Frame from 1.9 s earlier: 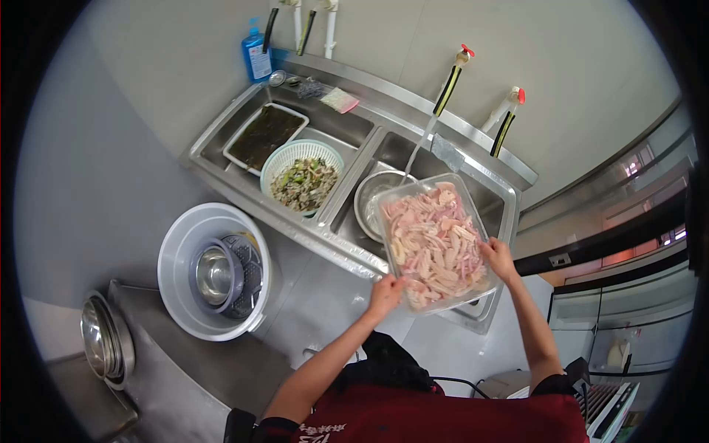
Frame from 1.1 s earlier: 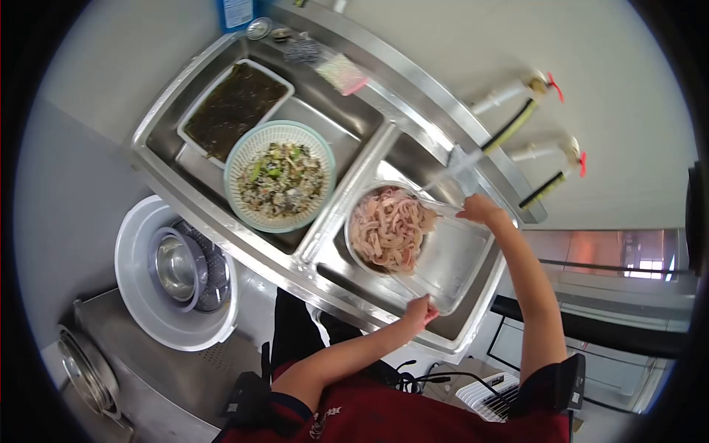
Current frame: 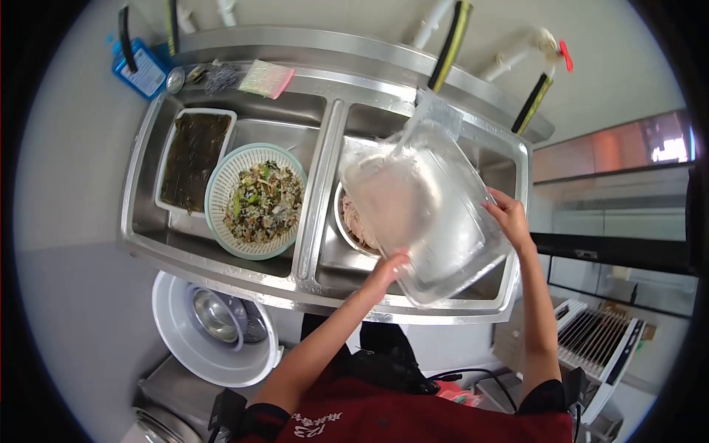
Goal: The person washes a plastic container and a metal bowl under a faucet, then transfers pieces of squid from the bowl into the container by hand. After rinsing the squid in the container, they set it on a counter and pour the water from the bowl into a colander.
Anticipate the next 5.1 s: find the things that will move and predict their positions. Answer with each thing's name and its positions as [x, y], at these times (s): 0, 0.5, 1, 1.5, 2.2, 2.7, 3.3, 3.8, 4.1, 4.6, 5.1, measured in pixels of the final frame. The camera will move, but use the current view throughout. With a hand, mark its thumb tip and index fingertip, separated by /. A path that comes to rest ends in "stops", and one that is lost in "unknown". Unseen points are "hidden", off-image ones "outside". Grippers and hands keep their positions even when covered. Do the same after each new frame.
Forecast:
clear plastic container: [427, 213] [412, 192] [445, 202] [397, 205] [414, 209] [405, 216] [408, 221] [410, 221] [409, 221] [393, 190] [374, 181]
gray scouring cloth: [439, 113] [439, 113] [439, 113] [437, 115] [388, 148] [399, 159] [395, 165] [389, 162] [396, 168] [428, 187] [418, 188]
left hand: [403, 255]/[405, 248] [379, 225]/[377, 205] [404, 237]/[399, 212] [369, 236]/[360, 223] [380, 249]/[383, 225] [368, 251]/[364, 222] [370, 251]/[363, 214] [373, 251]/[366, 212] [376, 255]/[368, 217] [361, 237]/[347, 197] [353, 237]/[335, 195]
right hand: [485, 205]/[489, 192] [466, 224]/[466, 215] [490, 236]/[486, 230] [450, 142]/[450, 124] [387, 149]/[388, 133] [401, 166]/[394, 151] [398, 171]/[392, 158] [390, 169]/[389, 159] [395, 178]/[394, 164] [420, 180]/[425, 171] [410, 181]/[409, 172]

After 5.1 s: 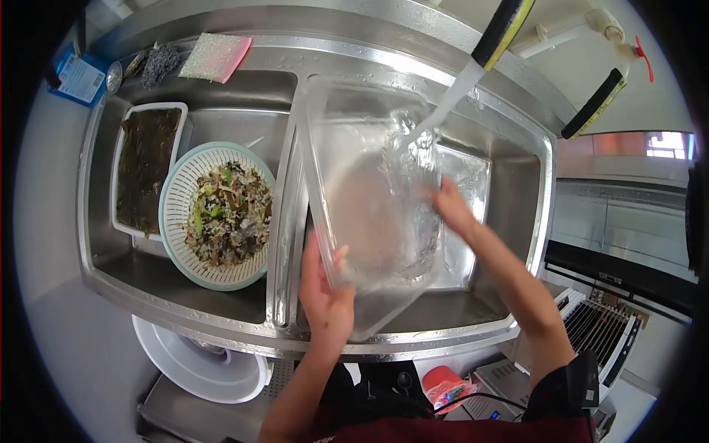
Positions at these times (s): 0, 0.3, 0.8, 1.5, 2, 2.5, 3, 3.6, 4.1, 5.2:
clear plastic container: [371, 205] [384, 220] [374, 154] [393, 167] [391, 164] [440, 147] [426, 167] [401, 174] [397, 183] [366, 141]
gray scouring cloth: [427, 194] [428, 148] [402, 239] [394, 274] [408, 282] [516, 208] [395, 253] [374, 269] [413, 236] [375, 251]
left hand: [343, 290]/[313, 230] [351, 303]/[332, 245] [362, 261]/[320, 205] [380, 266]/[338, 222] [396, 243]/[346, 204] [369, 189]/[369, 170] [388, 245]/[376, 211] [371, 258]/[355, 220] [368, 271]/[356, 234] [376, 244]/[356, 214]
right hand: [418, 187]/[415, 173] [418, 126]/[410, 128] [400, 225]/[393, 214] [392, 250]/[383, 243] [404, 267]/[402, 250] [517, 196]/[514, 180] [399, 235]/[393, 226] [374, 251]/[374, 239] [425, 217]/[423, 209] [387, 229]/[388, 220]

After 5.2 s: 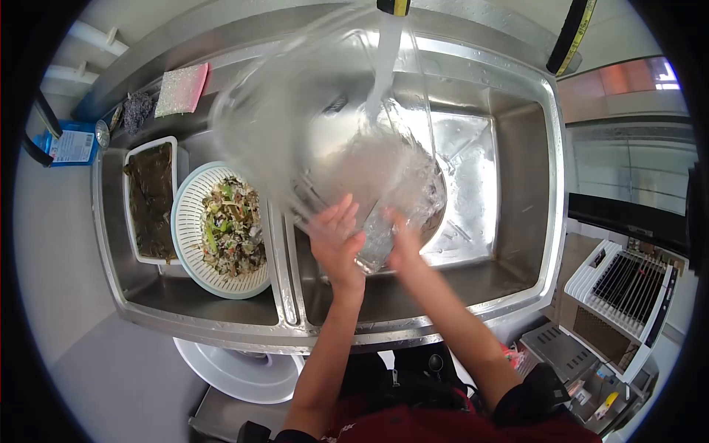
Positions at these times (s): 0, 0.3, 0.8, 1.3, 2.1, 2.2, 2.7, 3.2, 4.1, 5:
clear plastic container: [327, 131] [322, 130] [383, 140] [384, 143] [389, 143] [389, 141] [459, 183] [453, 172] [387, 140] [417, 191]
gray scouring cloth: [378, 236] [389, 240] [429, 177] [380, 73] [407, 117] [418, 140] [513, 255] [542, 196] [359, 106] [472, 64]
left hand: [358, 233]/[335, 205] [351, 232]/[336, 207] [347, 193]/[357, 177] [350, 190]/[362, 182] [353, 188]/[364, 182] [365, 190]/[371, 185] [476, 283]/[473, 248] [358, 194]/[376, 213] [329, 186]/[357, 200] [342, 238]/[371, 257]
right hand: [384, 212]/[387, 202] [398, 213]/[403, 200] [416, 189]/[417, 168] [369, 91]/[368, 57] [389, 120]/[400, 87] [401, 146]/[420, 116] [495, 277]/[513, 263] [534, 198]/[519, 209] [345, 133]/[337, 97] [473, 41]/[500, 45]

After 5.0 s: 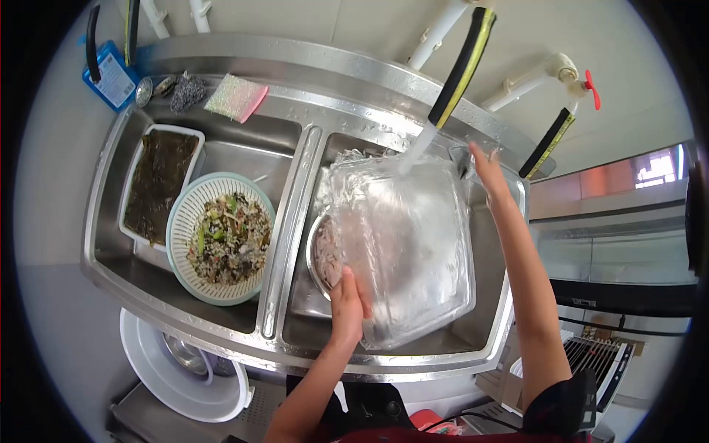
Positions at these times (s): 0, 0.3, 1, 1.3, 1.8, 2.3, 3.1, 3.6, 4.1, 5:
clear plastic container: [401, 249] [460, 241] [397, 237] [488, 293] [263, 330] [256, 326] [264, 326] stops
left hand: [340, 268]/[359, 288] [443, 307]/[427, 308] [386, 335]/[350, 292] [559, 372]/[577, 336] [187, 370]/[179, 356] [175, 376]/[163, 363] [337, 247]/[322, 245] [341, 253]/[322, 252] [382, 255]/[391, 247] [369, 272]/[375, 264]
right hand: [472, 145]/[491, 150] [534, 196]/[503, 197] [475, 309]/[474, 273] [432, 357]/[416, 338] [344, 387]/[358, 349] [360, 359]/[364, 334] [381, 244]/[386, 225] [380, 248]/[379, 241] [402, 263]/[398, 253] [319, 218]/[303, 209]

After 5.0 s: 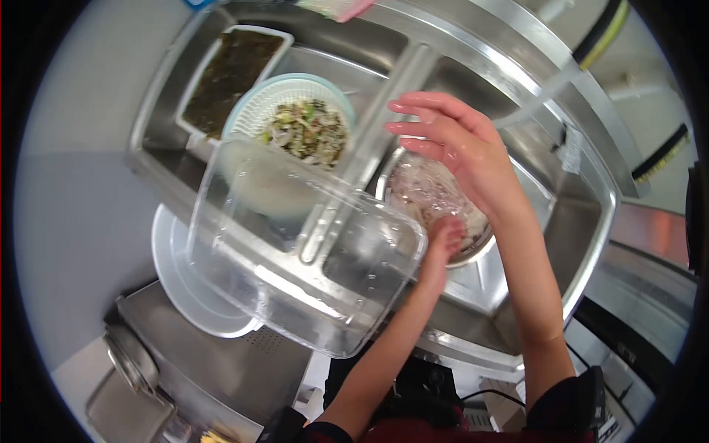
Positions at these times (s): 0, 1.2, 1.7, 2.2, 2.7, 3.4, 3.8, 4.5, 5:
pile of raw squid pieces: [434, 199] [430, 199] [439, 201] [439, 201] [451, 200] [441, 199] [451, 198] [444, 201] [459, 202]
left hand: [446, 223]/[454, 217] [427, 226]/[419, 216] [433, 223]/[425, 208] [412, 179]/[409, 180] [433, 203]/[431, 189] [428, 178]/[420, 182] [445, 201]/[438, 186] [447, 190]/[425, 183] [451, 212]/[445, 191]
right hand: [424, 119]/[403, 107] [422, 105]/[420, 87] [419, 112]/[427, 111] [468, 174]/[456, 177] [479, 199]/[472, 188] [465, 178]/[452, 186] [475, 214]/[471, 196] [467, 193]/[451, 195] [494, 219]/[483, 201]

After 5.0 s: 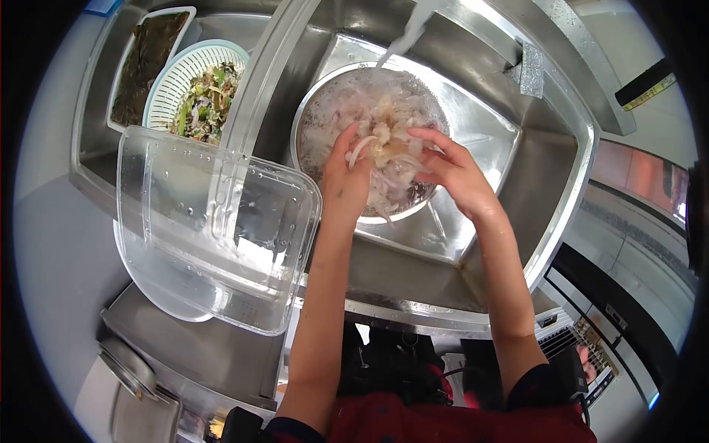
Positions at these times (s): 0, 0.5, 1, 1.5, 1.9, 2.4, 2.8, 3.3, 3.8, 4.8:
handful of squid pieces: hidden hidden [392, 171] [165, 288] [180, 257] [130, 261] stops
thin squid strip: hidden hidden hidden hidden hidden [127, 237] [125, 230] [139, 246] [138, 272] [157, 270]
left hand: [368, 156]/[361, 131] [346, 161]/[336, 166] [375, 149]/[381, 147] [142, 273]/[157, 254] [160, 249]/[172, 232] [131, 243]/[124, 223] [130, 237]/[117, 202] [124, 244]/[126, 204] [123, 276]/[115, 230] [157, 277]/[148, 254]
right hand: [424, 158]/[409, 137] [398, 149]/[394, 147] [411, 158]/[399, 156] [217, 246]/[192, 218] [197, 230]/[192, 225] [83, 91]/[91, 71] [140, 177]/[143, 163] [155, 264]/[148, 247] [157, 285]/[150, 270] [171, 271]/[152, 260]

